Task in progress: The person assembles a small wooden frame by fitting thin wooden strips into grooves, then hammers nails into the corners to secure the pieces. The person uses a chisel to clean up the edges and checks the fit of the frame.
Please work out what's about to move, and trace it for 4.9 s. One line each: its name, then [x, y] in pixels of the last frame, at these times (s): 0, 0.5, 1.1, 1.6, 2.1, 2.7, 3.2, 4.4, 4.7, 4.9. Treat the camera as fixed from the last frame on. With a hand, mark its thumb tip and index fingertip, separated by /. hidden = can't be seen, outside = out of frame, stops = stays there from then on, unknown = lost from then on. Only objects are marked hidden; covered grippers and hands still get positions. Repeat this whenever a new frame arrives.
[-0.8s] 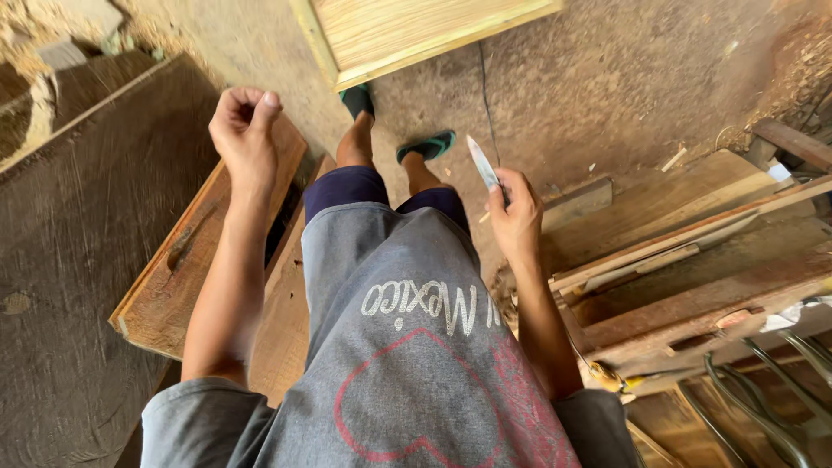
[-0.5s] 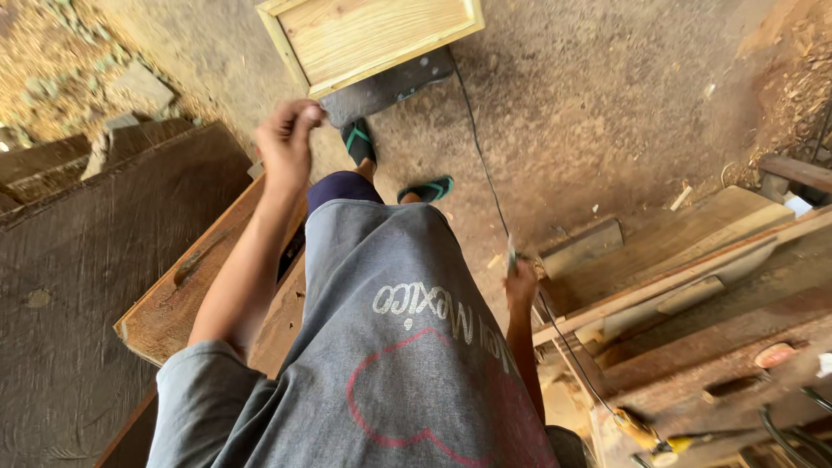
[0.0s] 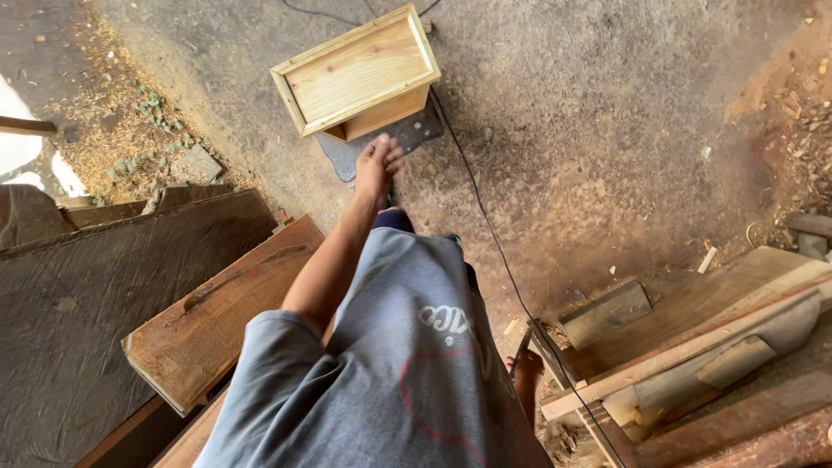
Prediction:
light wooden box with framed panel: [358, 74] [354, 58] [364, 44] [387, 71] [364, 100] [356, 78] [351, 83] [355, 88] stops
small metal knife: [520, 351] [556, 309] [531, 343] [534, 333] [515, 349] [529, 334] [536, 333] [517, 323] [525, 322] [523, 313]
left hand: [384, 135]/[391, 138] [349, 95]/[355, 88] [334, 78]/[339, 84] [364, 63]/[364, 85] [370, 83]/[370, 88] [365, 29]/[358, 46] [240, 21]/[250, 19] [307, 137]/[306, 108] [307, 124]/[303, 99] [310, 130]/[309, 108]
right hand: [523, 338]/[522, 333] [558, 305]/[559, 304] [534, 331]/[537, 328] [535, 325]/[540, 323] [518, 342]/[523, 338] [532, 330]/[534, 326] [536, 322]/[538, 316] [516, 311]/[520, 310] [526, 316]/[528, 317] [526, 307]/[530, 306]

